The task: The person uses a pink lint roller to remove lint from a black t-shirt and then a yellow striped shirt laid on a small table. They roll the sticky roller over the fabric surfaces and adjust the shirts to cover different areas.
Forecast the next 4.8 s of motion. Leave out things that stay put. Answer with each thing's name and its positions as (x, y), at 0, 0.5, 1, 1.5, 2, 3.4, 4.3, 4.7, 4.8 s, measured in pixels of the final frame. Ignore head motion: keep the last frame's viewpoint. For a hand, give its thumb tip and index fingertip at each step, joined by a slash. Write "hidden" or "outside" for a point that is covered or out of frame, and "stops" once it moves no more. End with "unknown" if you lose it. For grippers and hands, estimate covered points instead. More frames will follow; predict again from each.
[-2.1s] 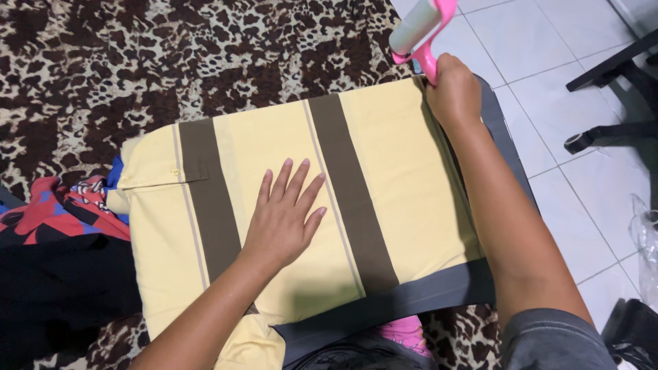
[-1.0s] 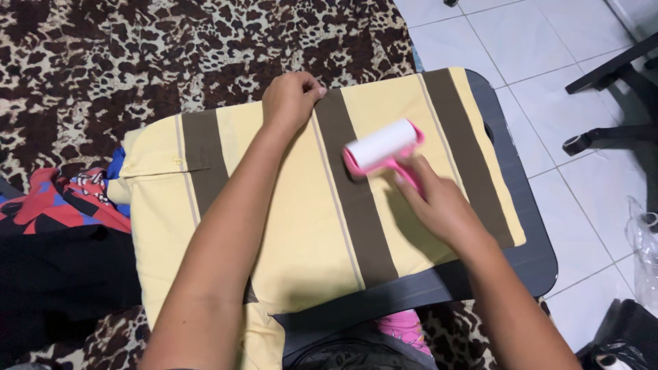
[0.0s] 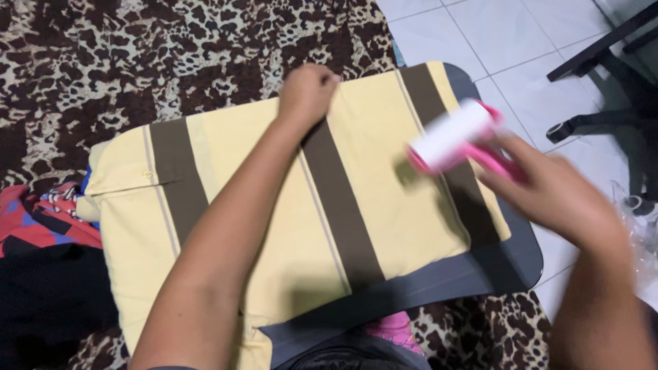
pink lint roller: (460, 144) (426, 144) (496, 239) (499, 187) (403, 96) (451, 202) (447, 225) (467, 241) (410, 179)
yellow polo shirt with brown stripes: (288, 206) (281, 214) (277, 211) (273, 214) (253, 232) (279, 206) (269, 203) (274, 200) (280, 197)
left hand: (336, 78)/(330, 80) (364, 79)/(356, 81) (358, 76)/(350, 79) (371, 75)/(365, 78) (395, 82)/(391, 81) (390, 70)/(390, 61) (332, 84)/(319, 88) (329, 77)/(319, 79) (318, 79)/(310, 80)
right hand: (486, 185)/(485, 155) (444, 165)/(443, 144) (526, 269)/(522, 247) (538, 223)/(534, 193) (414, 125)/(419, 99) (489, 246)/(486, 211) (474, 262)/(473, 235) (507, 280)/(490, 243) (452, 222)/(440, 185)

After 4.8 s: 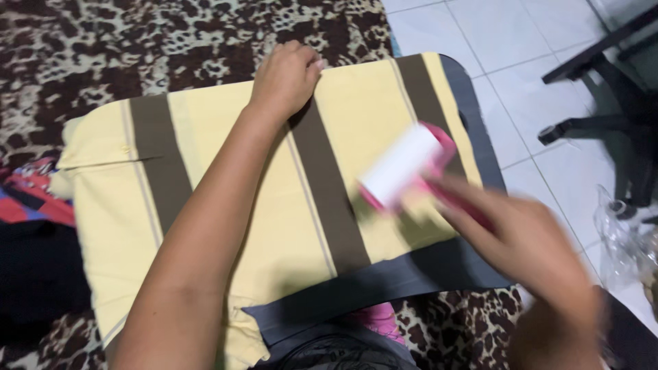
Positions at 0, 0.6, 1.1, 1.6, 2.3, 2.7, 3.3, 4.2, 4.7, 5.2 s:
pink lint roller: (410, 173) (344, 150) (381, 192) (420, 232) (287, 120) (311, 149) (399, 213) (215, 251) (360, 200) (436, 116)
yellow polo shirt with brown stripes: (275, 184) (259, 184) (257, 181) (257, 180) (266, 178) (262, 172) (263, 169) (243, 181) (240, 179) (232, 176)
left hand: (320, 65)/(311, 65) (257, 75)/(251, 93) (257, 73)/(251, 91) (257, 72)/(253, 91) (246, 95)/(244, 81) (232, 99)/(232, 77) (228, 97)/(230, 77) (212, 308)/(205, 297) (203, 308)/(199, 297) (201, 309)/(197, 299)
right hand: (449, 218)/(439, 181) (367, 177)/(363, 151) (404, 226)/(404, 198) (448, 264)/(448, 240) (314, 151)/(312, 122) (335, 176)/(333, 150) (428, 243)/(429, 224) (250, 245)/(243, 227) (394, 205)/(399, 195) (474, 162)/(471, 150)

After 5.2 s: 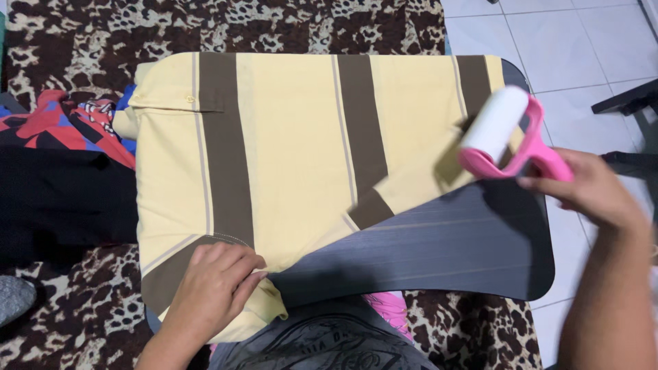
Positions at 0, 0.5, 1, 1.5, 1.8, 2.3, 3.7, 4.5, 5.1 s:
pink lint roller: (509, 138) (509, 85) (578, 214) (309, 193) (300, 183) (418, 172) (255, 140) (491, 127) (539, 126)
yellow polo shirt with brown stripes: (309, 157) (307, 162) (319, 163) (332, 167) (332, 168) (323, 165) (334, 172) (322, 167) (318, 168)
left hand: (261, 276)/(258, 267) (270, 282)/(258, 271) (268, 285)/(260, 273) (272, 281)/(267, 274) (271, 282)/(264, 276) (266, 285)/(260, 272) (275, 284)/(270, 276) (265, 287)/(259, 274) (268, 285)/(262, 276)
right hand: (543, 189)/(540, 178) (491, 132)/(498, 116) (566, 252)/(568, 247) (351, 198)/(352, 201) (321, 180)/(325, 195) (445, 170)/(441, 177) (281, 135)/(288, 145) (520, 120)/(533, 135) (569, 120)/(577, 112)

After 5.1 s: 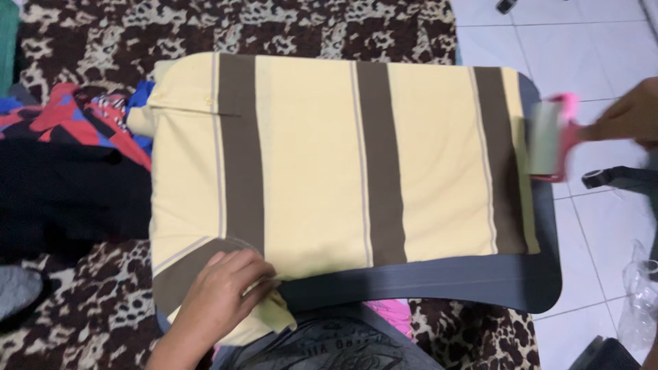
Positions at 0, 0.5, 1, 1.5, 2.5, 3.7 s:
pink lint roller: (555, 137) (334, 238) (471, 225) (551, 226) (379, 160) (624, 265)
left hand: (274, 285)/(268, 275) (276, 281)/(270, 271) (277, 282)/(271, 272) (274, 279)/(270, 269) (271, 283)/(266, 275) (159, 201)/(157, 196)
right hand: (587, 132)/(595, 124) (366, 241)/(351, 229) (522, 232)/(511, 229) (597, 227)/(590, 228) (411, 159)/(408, 160) (647, 226)/(646, 235)

